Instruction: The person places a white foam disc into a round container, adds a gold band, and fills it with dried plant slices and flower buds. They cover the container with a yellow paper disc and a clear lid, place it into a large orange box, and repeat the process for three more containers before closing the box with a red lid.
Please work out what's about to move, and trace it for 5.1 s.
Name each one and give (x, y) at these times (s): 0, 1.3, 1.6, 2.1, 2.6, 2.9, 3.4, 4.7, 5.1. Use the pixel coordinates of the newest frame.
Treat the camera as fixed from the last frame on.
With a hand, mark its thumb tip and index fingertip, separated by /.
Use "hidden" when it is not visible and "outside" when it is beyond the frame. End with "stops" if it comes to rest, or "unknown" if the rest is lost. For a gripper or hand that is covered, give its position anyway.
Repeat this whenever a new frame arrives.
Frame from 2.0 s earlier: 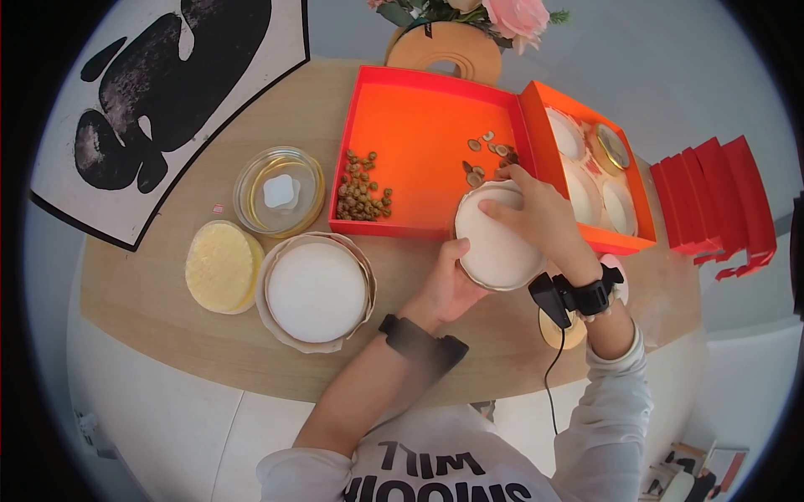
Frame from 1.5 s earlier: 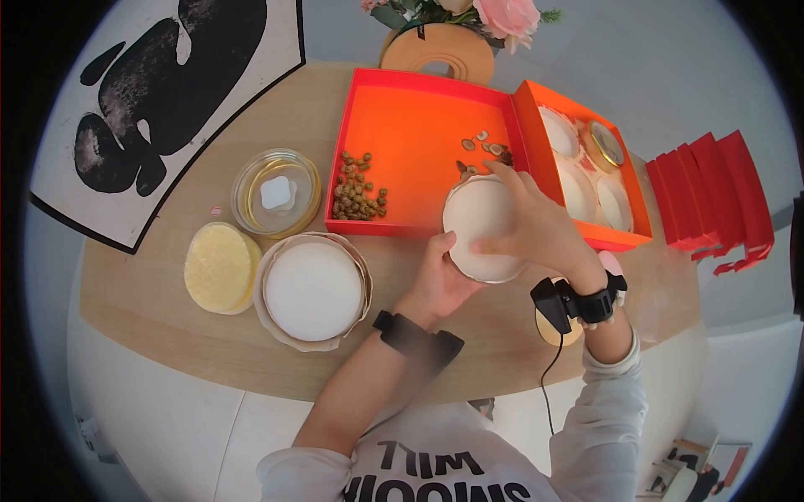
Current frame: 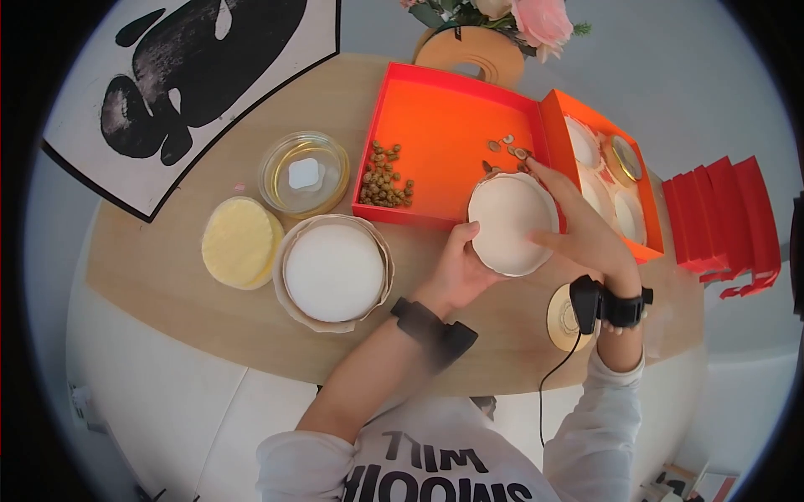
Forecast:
round clear container with gold band: (513, 223) (514, 220) (504, 243) (511, 222) (514, 227) (513, 226) (520, 230) (491, 209) (495, 210)
white foam disc: (513, 223) (514, 220) (501, 254) hidden hidden hidden hidden hidden hidden
yellow paper disc: (239, 240) (183, 201) (493, 180) (511, 216) (512, 223) (510, 223) (517, 228) (492, 207) (496, 209)
left hand: (474, 218)/(507, 211) (470, 223)/(494, 216) (467, 211)/(511, 204) (471, 214)/(507, 208) (480, 219)/(513, 214) (479, 218)/(511, 216) (486, 225)/(516, 220) (449, 214)/(482, 194) unknown
right hand: (533, 237)/(530, 164) (238, 206)/(224, 192) (528, 241)/(508, 213) (528, 262)/(510, 251) (510, 255)/(495, 210) (511, 257)/(493, 208) (521, 253)/(512, 200) (519, 209)/(519, 190) (517, 205)/(523, 193)

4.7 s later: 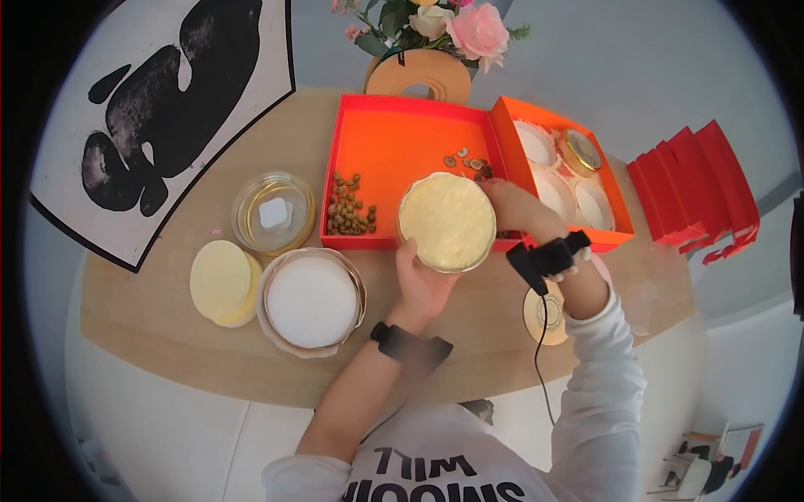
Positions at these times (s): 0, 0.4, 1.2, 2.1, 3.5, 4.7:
pinch of dried brown slices: hidden hidden (519, 190) (465, 210) hidden hidden
right hand: (478, 218)/(476, 199) (477, 214)/(482, 202) (512, 171)/(513, 169) (467, 190)/(463, 184) (488, 204)/(489, 201) (471, 175)/(461, 163)

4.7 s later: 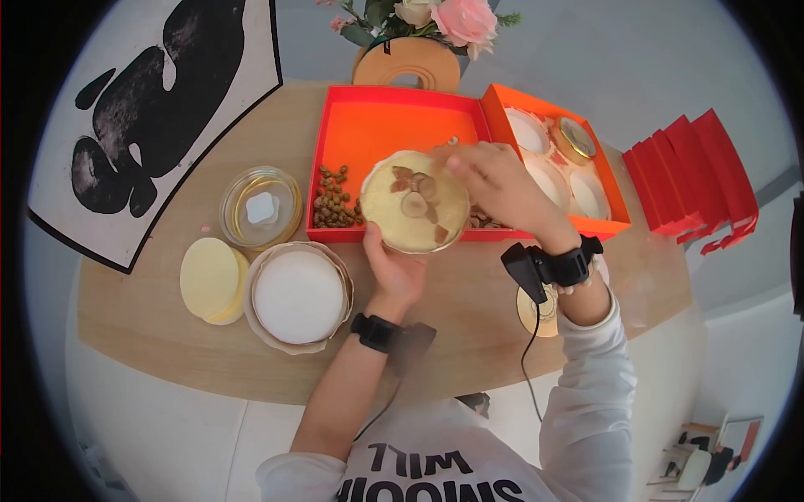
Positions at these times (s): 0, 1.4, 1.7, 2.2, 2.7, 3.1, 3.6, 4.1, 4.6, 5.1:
round clear container with gold band: hidden (380, 200) (381, 200) (381, 199) (404, 205) (422, 210) (445, 216) (426, 209) (408, 201) (414, 202)
yellow paper disc: hidden (380, 200) (381, 200) (381, 199) (403, 205) (420, 210) (442, 216) (425, 209) (408, 201) (414, 202)
pinch of dried brown slices: hidden (375, 182) (376, 182) (377, 181) (400, 185) (418, 188) (441, 193) (423, 186) (405, 179) (411, 180)
pinch of dried round slices: hidden (377, 202) (377, 202) (379, 202) (400, 207) (418, 212) (440, 217) (421, 210) (403, 202) (409, 204)
pinch of dried tan slices: hidden hidden hidden hidden hidden (486, 180) (463, 197) (470, 214) (433, 194) (438, 198)
right hand: (457, 163)/(447, 151) (463, 199)/(466, 203) (431, 223)/(431, 222) (464, 202)/(475, 198) (475, 201)/(482, 193) (485, 173)/(491, 180) (467, 192)/(465, 186) (480, 203)/(481, 198) (482, 216)/(493, 202) (482, 213)/(487, 200)

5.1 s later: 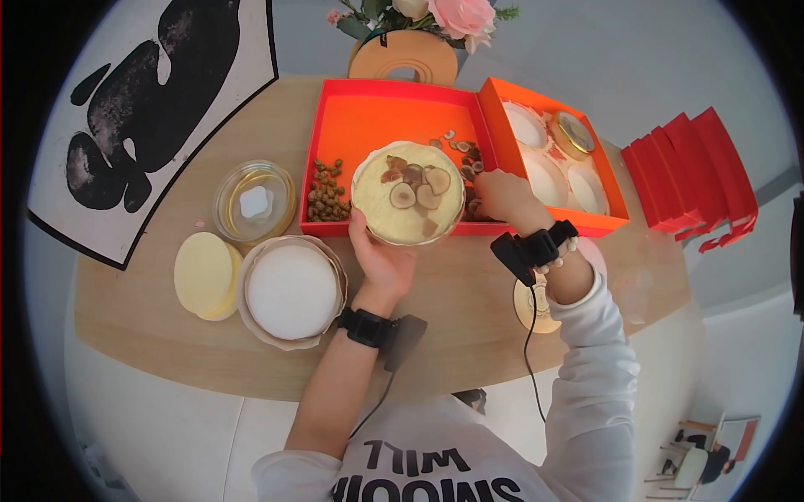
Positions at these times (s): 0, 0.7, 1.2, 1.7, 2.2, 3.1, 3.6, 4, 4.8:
round clear container with gold band: (409, 195) (418, 196) (425, 200) (411, 195) (414, 195) (419, 196) (416, 197) (406, 194) (413, 195)
yellow paper disc: (409, 195) (417, 196) (424, 200) (411, 195) (413, 195) (417, 196) (416, 197) (406, 194) (413, 195)
pinch of dried tan slices: (433, 191) (440, 196) (448, 205) (434, 197) (436, 198) (441, 200) (438, 199) (429, 195) (435, 198)
pinch of dried oval slices: hidden (449, 174) (448, 172) (426, 165) (429, 166) (435, 168) (432, 168) (421, 164) (429, 165)
right hand: (478, 207)/(484, 194) (462, 163)/(468, 174) (455, 169)/(455, 163) (476, 168)/(483, 162) (482, 212)/(487, 201) (476, 153)/(481, 158) (476, 169)/(477, 163) (494, 218)/(495, 203) (487, 150)/(495, 152)

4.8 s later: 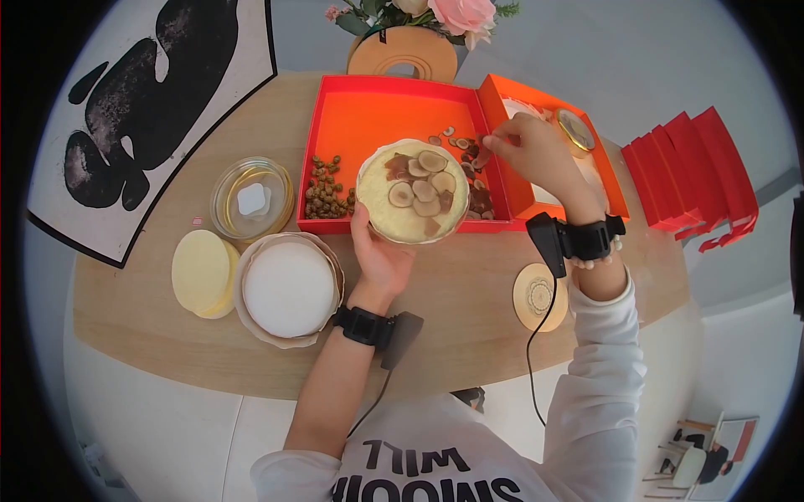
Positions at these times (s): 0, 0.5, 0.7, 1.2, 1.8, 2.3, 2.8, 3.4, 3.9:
round clear container with gold band: (412, 192) (418, 195) (421, 196) (415, 194) (426, 205) (456, 259) (459, 266) stops
yellow paper disc: (412, 192) (418, 195) (421, 196) (415, 194) (426, 205) (455, 259) (456, 265) (456, 264) (460, 269)
pinch of dried tan slices: (435, 195) (441, 200) (443, 202) (436, 198) (447, 212) (479, 276) (481, 282) (481, 280) (483, 293)
pinch of dried oval slices: (428, 162) (437, 167) (441, 169) (433, 165) (450, 180) (491, 265) (493, 270) (495, 268) (497, 281)
right hand: (488, 147)/(496, 149) (442, 166)/(442, 165) (465, 149)/(465, 148) (461, 204)/(465, 182) (475, 168)/(479, 166) (485, 177)/(484, 177) (461, 218)/(460, 213) (462, 212)/(459, 208) (452, 211)/(440, 177)

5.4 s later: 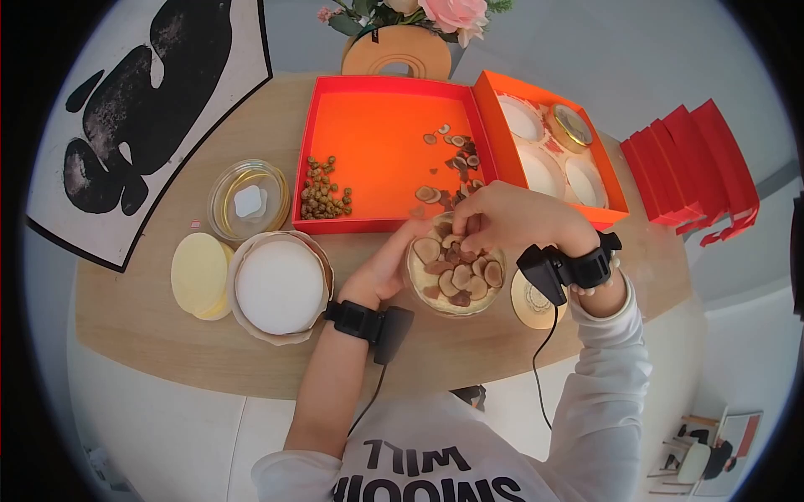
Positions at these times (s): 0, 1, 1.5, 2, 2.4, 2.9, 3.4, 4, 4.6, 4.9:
pinch of dried tan slices: (479, 285) (481, 290) (482, 288) (481, 286) (482, 285) (481, 289) (483, 287) (482, 287) (481, 287) (481, 303)
pinch of dried oval slices: (492, 274) (495, 278) (495, 278) (494, 275) (494, 275) (494, 278) (495, 277) (494, 277) (494, 276) (495, 292)
left hand: (426, 219)/(451, 224) (432, 224)/(457, 231) (434, 226)/(456, 228) (432, 223)/(455, 227) (433, 223)/(455, 224) (434, 225)/(452, 224) (434, 224)/(452, 223) (428, 221)/(455, 230) (433, 223)/(453, 226) (440, 232)/(461, 243)
right hand: (465, 245)/(464, 236) (444, 210)/(434, 196) (460, 205)/(459, 196) (461, 235)/(457, 229) (471, 191)/(479, 183) (472, 215)/(479, 200) (478, 178)/(479, 176) (440, 268)/(441, 263) (474, 194)/(477, 181) (472, 217)/(486, 199)

